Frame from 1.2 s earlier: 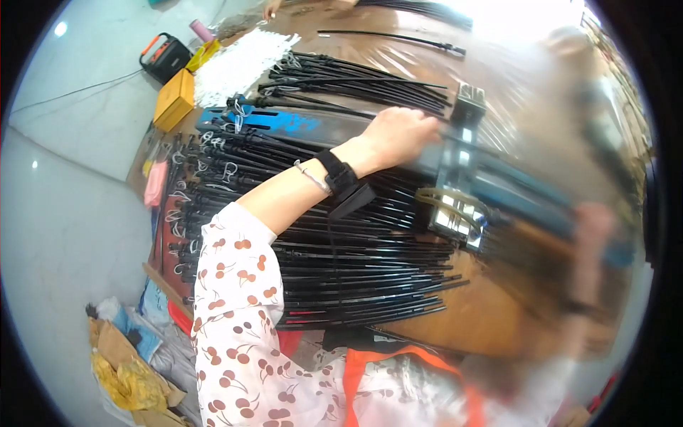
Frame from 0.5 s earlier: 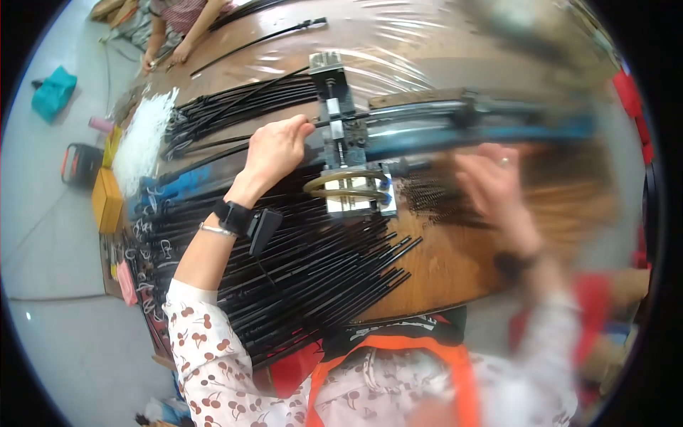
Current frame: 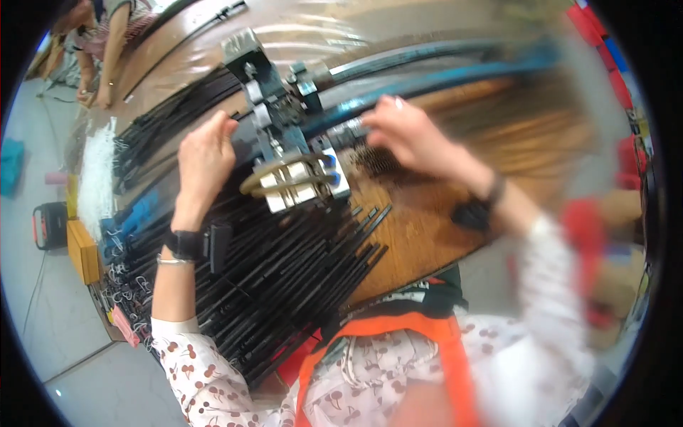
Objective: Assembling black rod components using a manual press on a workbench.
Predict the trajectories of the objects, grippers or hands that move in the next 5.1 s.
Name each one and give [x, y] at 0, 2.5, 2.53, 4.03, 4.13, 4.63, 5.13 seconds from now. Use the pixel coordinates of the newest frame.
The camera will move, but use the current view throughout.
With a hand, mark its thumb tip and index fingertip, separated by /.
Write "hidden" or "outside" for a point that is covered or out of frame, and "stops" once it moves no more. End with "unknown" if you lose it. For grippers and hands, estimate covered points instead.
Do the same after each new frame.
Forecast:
black rod with end fitting: hidden [281, 200] [294, 182] [88, 190] [89, 215] [114, 231] [161, 168]
long coil spring: hidden hidden hidden [299, 11] [290, 7] [210, 90] hidden
left hand: [234, 119]/[226, 125] [357, 185]/[370, 168] [333, 176]/[354, 153] [94, 187]/[86, 175] [97, 217]/[89, 206] [120, 216]/[113, 206] [245, 116]/[242, 111]
right hand: [371, 137]/[365, 121] [435, 143]/[435, 111] [443, 127]/[449, 93] [279, 76]/[273, 74] [243, 94]/[242, 89] [250, 92]/[250, 88] [463, 43]/[461, 39]

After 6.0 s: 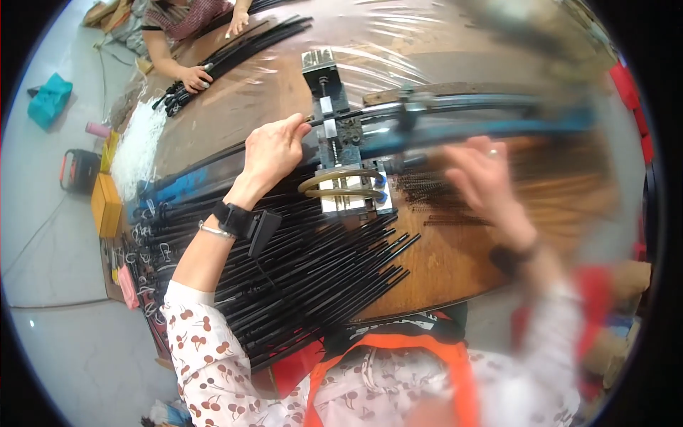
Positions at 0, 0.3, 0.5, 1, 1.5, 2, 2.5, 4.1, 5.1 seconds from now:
black rod with end fitting: [229, 152] [242, 148] [251, 137] [251, 115] stops
black rod with end fitting: hidden hidden hidden [315, 282] [317, 272] [318, 261] [316, 237] [324, 217] [315, 219]
left hand: [306, 127]/[296, 131] [303, 126]/[292, 131] [294, 121]/[285, 123] [346, 237]/[337, 232] [376, 245]/[371, 236] [390, 249]/[383, 243] [380, 245]/[387, 229] [358, 240]/[367, 226] [333, 254]/[333, 243]
right hand: [456, 167]/[449, 149] [419, 169]/[415, 156] [422, 180]/[426, 159] [440, 213]/[436, 210] [427, 223]/[428, 216] [434, 233]/[439, 222] [434, 208]/[430, 197] [447, 212]/[448, 204] [408, 233]/[410, 225]

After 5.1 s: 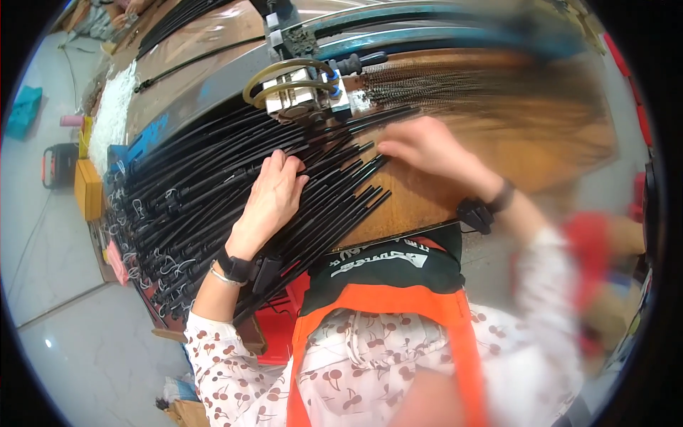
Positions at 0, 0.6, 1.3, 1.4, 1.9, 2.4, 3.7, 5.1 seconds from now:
pair of black rods: [272, 230] [284, 197] [315, 158] [331, 155] hidden hidden [348, 35] [399, 27]
long coil spring: hidden hidden [514, 110] hidden hidden hidden [589, 99] [582, 132]
left hand: [302, 179]/[301, 167] [353, 168]/[359, 152] [365, 141]/[371, 130] [370, 145]/[372, 135] [379, 44]/[394, 20] [385, 2]/outside [436, 71]/[402, 50] [430, 56]/[419, 35]
right hand: [383, 148]/[385, 142] [407, 155]/[394, 135] [437, 124]/[432, 105] [435, 118]/[432, 107] [471, 43]/[475, 29] [476, 28]/[467, 13] [507, 61]/[520, 64] [494, 65]/[504, 38]

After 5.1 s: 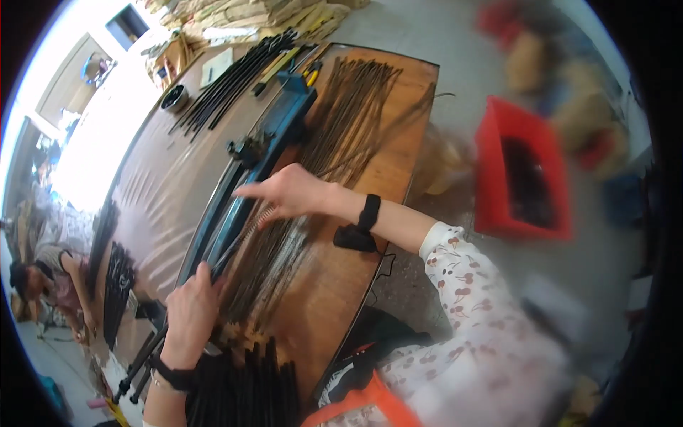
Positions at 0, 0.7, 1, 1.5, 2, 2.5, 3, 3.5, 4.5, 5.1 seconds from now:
pair of black rods: [184, 310] [186, 326] [193, 352] [208, 393] [222, 387] hidden hidden hidden hidden hidden
black rod with end fitting: hidden hidden hidden hidden hidden [267, 407] [246, 402] [215, 379] [159, 349] [124, 408]
long coil spring: [347, 162] [331, 181] [358, 190] [317, 193] [282, 232] hidden hidden hidden hidden hidden
long coil spring: hidden hidden hidden hidden hidden hidden hidden [283, 218] [276, 215] [133, 257]
left hand: [218, 285]/[201, 283] [194, 322]/[186, 311] [205, 338]/[201, 331] [225, 374]/[212, 368] [244, 359]/[228, 354] [250, 384]/[247, 384] [256, 382]/[249, 372] [225, 364]/[218, 346] [173, 332]/[174, 313] [126, 396]/[117, 391]
right hand: [253, 227]/[237, 201] [229, 266]/[216, 252] [231, 291]/[222, 284] [274, 239]/[265, 227] [272, 268]/[250, 260] [270, 303]/[265, 301] [265, 327]/[258, 321] [259, 307]/[227, 295] [227, 271]/[204, 268] [169, 300]/[166, 296]

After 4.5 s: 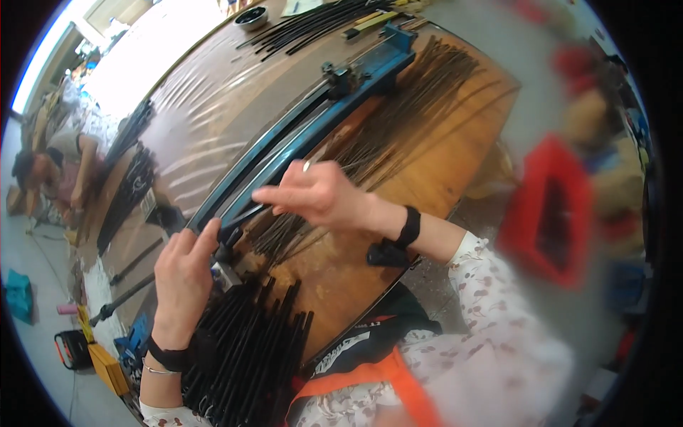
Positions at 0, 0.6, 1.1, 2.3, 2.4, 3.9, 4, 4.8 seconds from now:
black rod with end fitting: [176, 264] [103, 325] [129, 353] [142, 304] [142, 304] [143, 263] stops
long coil spring: [368, 149] [171, 150] [134, 189] hidden hidden hidden hidden hidden
left hand: [195, 248]/[206, 224] [106, 313]/[98, 305] [132, 343]/[126, 337] [177, 250]/[177, 253] [177, 251]/[176, 254] [177, 300]/[172, 294] [250, 333]/[244, 331] [251, 334]/[248, 314]
right hand: [287, 193]/[266, 180] [196, 211]/[193, 206] [165, 252]/[164, 247] [308, 106]/[304, 102] [309, 105]/[305, 102] [308, 246]/[302, 244] [307, 246]/[303, 244] [295, 278]/[274, 259]

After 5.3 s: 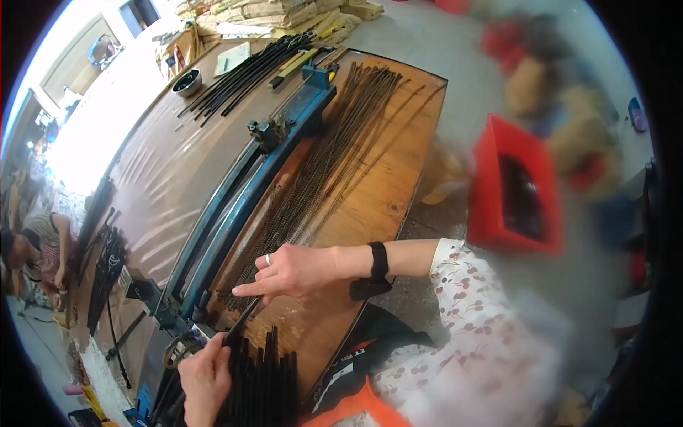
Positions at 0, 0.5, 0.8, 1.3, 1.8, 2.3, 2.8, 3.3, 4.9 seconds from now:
black rod with end fitting: [208, 363] [152, 314] [162, 299] [167, 287] [174, 296] hidden hidden hidden [205, 280]
long coil spring: [326, 208] [315, 175] [318, 163] [330, 149] [323, 187] [323, 164] [331, 142] [320, 146] [349, 176]
left hand: [226, 352]/[225, 337] [171, 315]/[170, 299] [179, 291]/[180, 274] [189, 276]/[190, 255] [173, 287]/[176, 268] [151, 268]/[148, 270] [170, 308]/[168, 299] [163, 287]/[161, 298] [207, 276]/[211, 247]
right hand: [270, 305]/[234, 293] [246, 242]/[226, 196] [253, 223]/[232, 193] [271, 172]/[266, 152] [249, 222]/[234, 197] [396, 179]/[410, 166] [429, 132]/[420, 137] [403, 126]/[396, 126] [337, 170]/[322, 143]

